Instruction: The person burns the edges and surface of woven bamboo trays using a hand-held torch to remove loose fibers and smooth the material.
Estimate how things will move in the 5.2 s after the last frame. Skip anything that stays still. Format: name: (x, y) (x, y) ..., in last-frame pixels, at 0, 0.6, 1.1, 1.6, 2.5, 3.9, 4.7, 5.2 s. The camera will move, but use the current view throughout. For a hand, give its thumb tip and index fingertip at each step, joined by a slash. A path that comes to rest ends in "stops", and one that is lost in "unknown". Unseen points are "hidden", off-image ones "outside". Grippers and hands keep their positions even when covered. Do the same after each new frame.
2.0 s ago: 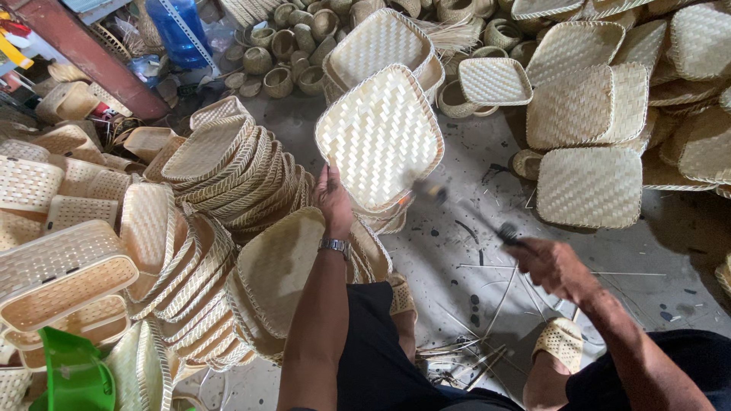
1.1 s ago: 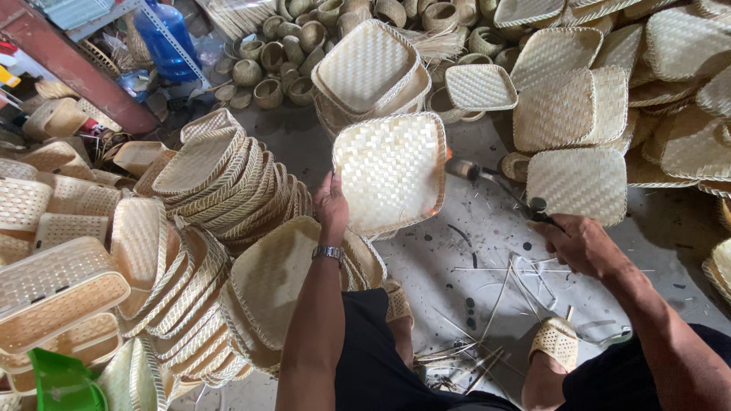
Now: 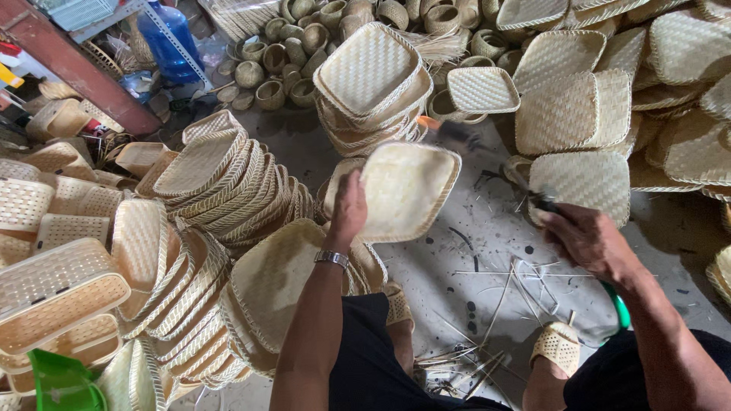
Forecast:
hand-held gas torch: (512, 174) (555, 180) (514, 195) (522, 195) (483, 198) (472, 210) (519, 175) (491, 196)
square woven bamboo tray: (400, 192) (450, 249) (403, 187) (403, 184) (386, 163) (357, 146) (360, 141) (358, 140)
left hand: (362, 182)/(360, 168) (422, 204)/(422, 188) (384, 190)/(383, 180) (357, 186)/(362, 178) (339, 180)/(348, 173) (310, 180)/(315, 170) stops
right hand: (543, 218)/(548, 237) (586, 231)/(589, 254) (540, 236)/(545, 258) (543, 230)/(548, 256) (518, 241)/(511, 235) (533, 233)/(514, 228) (569, 213)/(568, 224) (537, 231)/(534, 236)

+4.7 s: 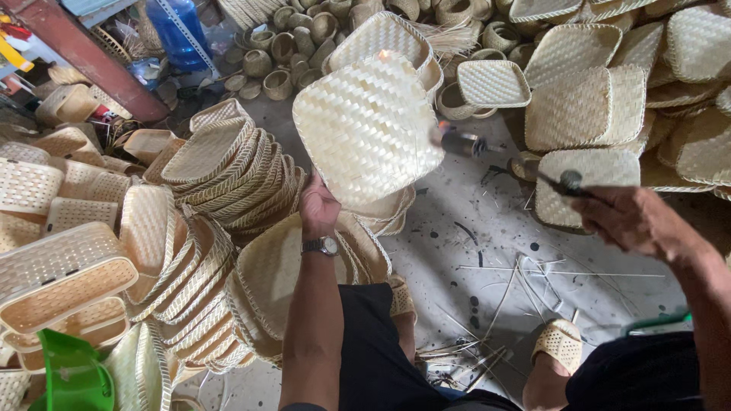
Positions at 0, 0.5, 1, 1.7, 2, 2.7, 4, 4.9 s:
hand-held gas torch: (528, 167) (498, 187) (470, 180) (466, 210) (492, 204) (496, 161) hidden outside
square woven bamboo tray: (368, 129) (364, 128) (372, 131) (353, 134) (355, 131) (400, 149) outside outside
square woven bamboo tray: (286, 274) (286, 274) (286, 274) (286, 274) (286, 274) (286, 274) (286, 274) (249, 310)
left hand: (314, 168)/(321, 158) (311, 168)/(317, 159) (321, 166)/(325, 158) (314, 170)/(318, 159) (311, 170)/(316, 160) (348, 169)/(353, 162) (587, 87)/(569, 80) (287, 259)/(264, 258)
right hand: (576, 206)/(576, 216) (544, 223)/(541, 228) (515, 228)/(507, 215) (511, 252)/(500, 241) (525, 246)/(520, 240) (525, 208)/(525, 213) outside (725, 206)/(712, 228)

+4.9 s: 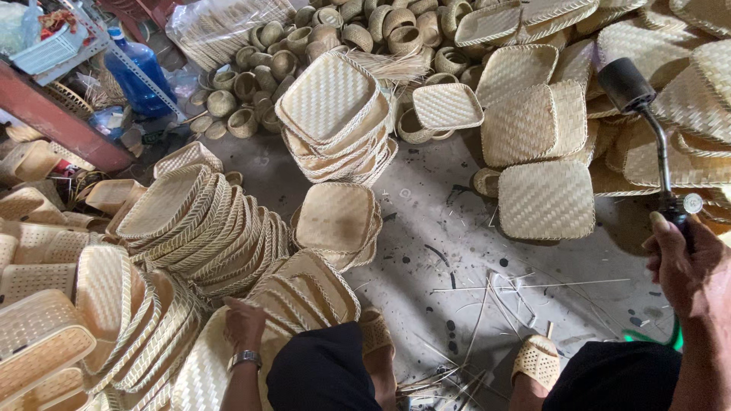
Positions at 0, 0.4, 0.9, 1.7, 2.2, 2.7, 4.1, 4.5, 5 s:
hand-held gas torch: (662, 160) (652, 161) (485, 198) (466, 201) (499, 192) (505, 202) (465, 180) (492, 142) (494, 147)
square woven bamboo tray: (217, 363) (204, 304) (338, 199) (350, 213) (347, 215) (340, 194) (344, 189) (373, 185) (421, 239)
left hand: (257, 301)/(233, 304) (207, 279)/(180, 265) (302, 201)/(300, 181) (302, 201)/(312, 197) (277, 207)/(277, 197) (262, 203)/(288, 202) (270, 204)/(290, 192) (293, 204)/(315, 186) (315, 203)/(320, 183)
right hand: (658, 219)/(651, 241) (652, 225)/(648, 249) (525, 250)/(519, 241) (539, 235)/(514, 222) (551, 234)/(555, 237) (556, 240)/(559, 238) (510, 227)/(515, 234) (477, 214)/(482, 219) (492, 228)/(506, 232)

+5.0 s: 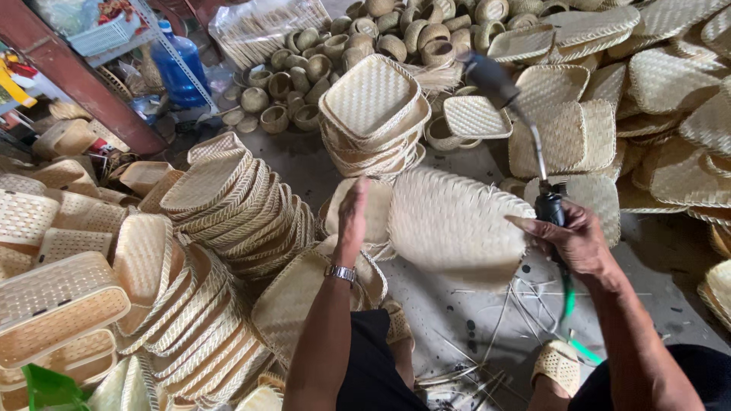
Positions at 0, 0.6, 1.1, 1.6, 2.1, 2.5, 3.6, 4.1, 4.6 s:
hand-held gas torch: (537, 148) (535, 176) (482, 212) (533, 193) (533, 196) (521, 213) (492, 229) (519, 219) (526, 206)
square woven bamboo tray: (459, 228) (421, 210) (400, 195) (396, 205) (389, 193) (379, 173) (361, 165) (374, 173) (386, 192)
left hand: (358, 188)/(361, 172) (376, 194)/(384, 188) (372, 194)/(376, 185) (344, 187)/(348, 182) (318, 191)/(328, 185) (310, 190)/(324, 182) (296, 202)/(303, 196) (299, 190)/(306, 183) (325, 187)/(324, 187)
right hand: (527, 224)/(540, 229) (564, 228)/(562, 230) (537, 250)/(529, 246) (573, 233)/(572, 237) (574, 237)/(578, 246) (562, 255)/(558, 253) (556, 249)/(533, 248) (563, 255)/(569, 269) (568, 244)/(576, 265)

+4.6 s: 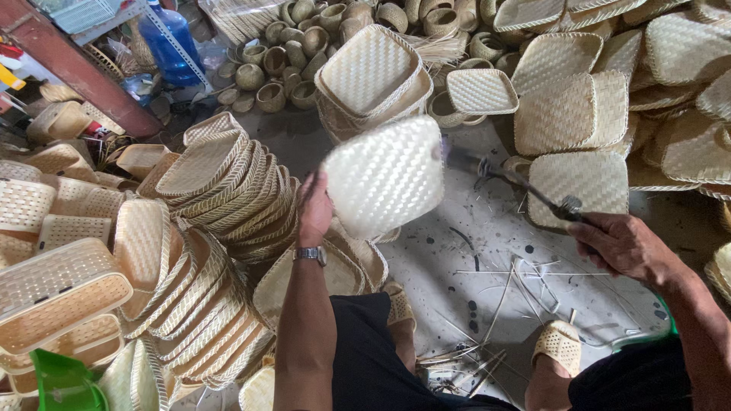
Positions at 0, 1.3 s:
square woven bamboo tray: (384, 177) (419, 165)
left hand: (321, 173)/(321, 173) (448, 239)/(445, 242)
right hand: (571, 227)/(579, 248) (555, 231)/(558, 245)

